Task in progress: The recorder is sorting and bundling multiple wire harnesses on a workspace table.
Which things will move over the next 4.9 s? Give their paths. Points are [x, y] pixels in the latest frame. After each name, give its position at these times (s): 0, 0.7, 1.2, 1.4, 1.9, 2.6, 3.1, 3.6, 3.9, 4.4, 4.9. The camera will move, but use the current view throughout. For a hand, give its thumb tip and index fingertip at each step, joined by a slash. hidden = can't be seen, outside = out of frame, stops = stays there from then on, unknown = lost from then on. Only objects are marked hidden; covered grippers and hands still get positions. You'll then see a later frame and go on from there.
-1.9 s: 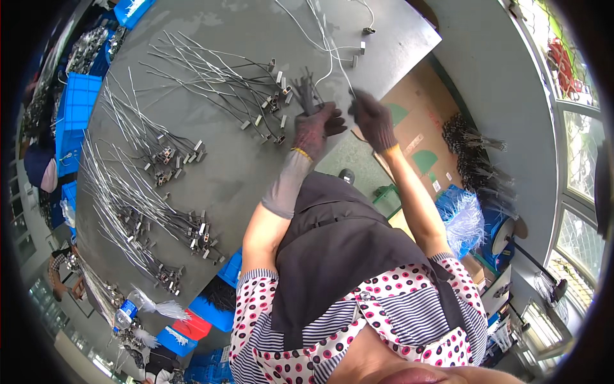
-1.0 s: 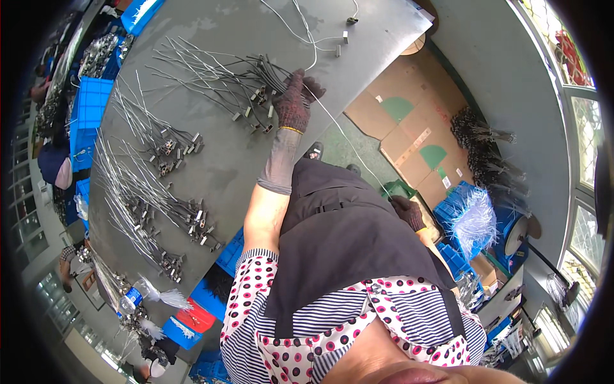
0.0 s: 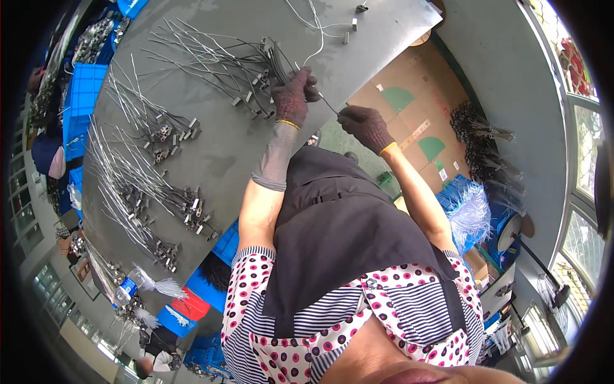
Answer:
bundle of black sleeves: [279, 71] [175, 81] [254, 72] [267, 75] [286, 64] [275, 57] [306, 80] [261, 63] [293, 58] [250, 75] [306, 82]
white wire with connector: [300, 73] [225, 54] [227, 25] [227, 25] [227, 25] hidden hidden hidden hidden hidden hidden
white wire with connector: [318, 22] [318, 22] [315, 5] [309, 6] [288, 38] [348, 118] [327, 72] [287, 62] [247, 24] [247, 24] hidden
white wire with connector: [298, 16] [298, 16] [298, 16] [298, 16] [298, 16] [298, 16] [298, 16] [298, 16] [282, 13] [290, 16] [292, 36]
left hand: [308, 68]/[309, 73] [196, 68]/[203, 65] [275, 68]/[281, 70] [291, 73]/[296, 77] [314, 61]/[319, 62] [296, 51]/[302, 48] [333, 82]/[342, 80] [284, 56]/[288, 61] [311, 61]/[317, 64] [265, 66]/[274, 70] [326, 87]/[331, 88]
right hand: [347, 121]/[343, 120] [327, 76]/[332, 80] [316, 55]/[327, 53] [316, 46]/[322, 50] [339, 102]/[333, 93] [395, 201]/[393, 197] [349, 120]/[345, 111] [351, 96]/[344, 97] [319, 49]/[315, 54] [340, 59]/[335, 55] [352, 83]/[352, 83]

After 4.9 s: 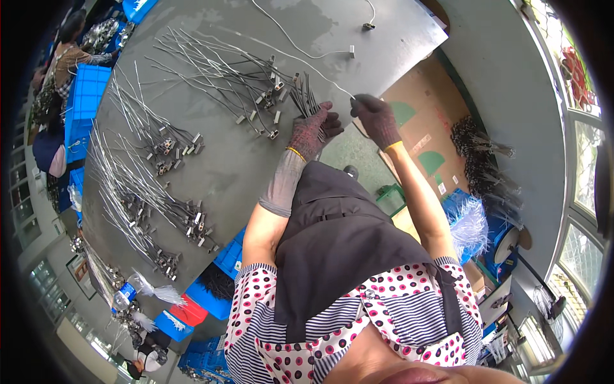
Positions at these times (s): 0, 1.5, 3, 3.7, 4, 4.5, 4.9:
bundle of black sleeves: [307, 103] [290, 88] [305, 78] [290, 76] [269, 87] [259, 95] [238, 108]
white wire with connector: [294, 58] [326, 110] hidden hidden hidden hidden hidden
white wire with connector: [286, 35] [286, 35] [357, 118] [367, 146] [351, 141] [338, 145] [328, 150]
left hand: [327, 108]/[332, 108] [313, 93]/[317, 92] [328, 78]/[334, 77] [308, 74]/[318, 73] [283, 81]/[296, 79] [275, 91]/[286, 87] [261, 97]/[266, 97]
right hand: [353, 105]/[353, 104] [376, 166]/[372, 169] [404, 200]/[408, 203] [416, 219]/[419, 221] [415, 208]/[417, 208] [410, 200]/[411, 200] [413, 206]/[415, 204]

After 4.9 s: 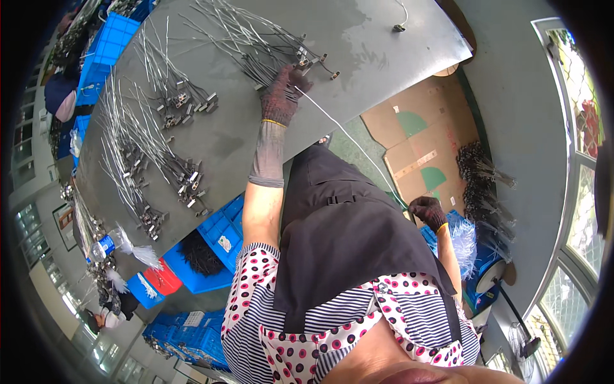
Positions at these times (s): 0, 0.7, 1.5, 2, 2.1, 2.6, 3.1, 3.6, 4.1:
bundle of black sleeves: [263, 75] [336, 102] [339, 62] [300, 50] [296, 49] [316, 53] [307, 56] [337, 70] [346, 76]
white wire with connector: [342, 129] [345, 93] [323, 36] hidden hidden hidden hidden hidden hidden
white wire with black connector: [403, 8] [403, 8] [403, 8] outside outside [372, 44] [365, 111] [376, 126] [361, 66]
left hand: [287, 69]/[292, 71] [355, 107]/[365, 108] [350, 70]/[353, 70] [309, 59]/[309, 62] [314, 55]/[318, 60] [336, 55]/[339, 59] [330, 55]/[335, 55] [357, 78]/[362, 79] [369, 84]/[372, 87]
right hand: [411, 209]/[412, 208] [372, 129]/[372, 131] [358, 58]/[348, 66] [407, 31]/[419, 30] [406, 29]/[412, 39] [394, 79]/[384, 74] [403, 206]/[402, 202] [404, 195]/[402, 193] [381, 142]/[372, 141]

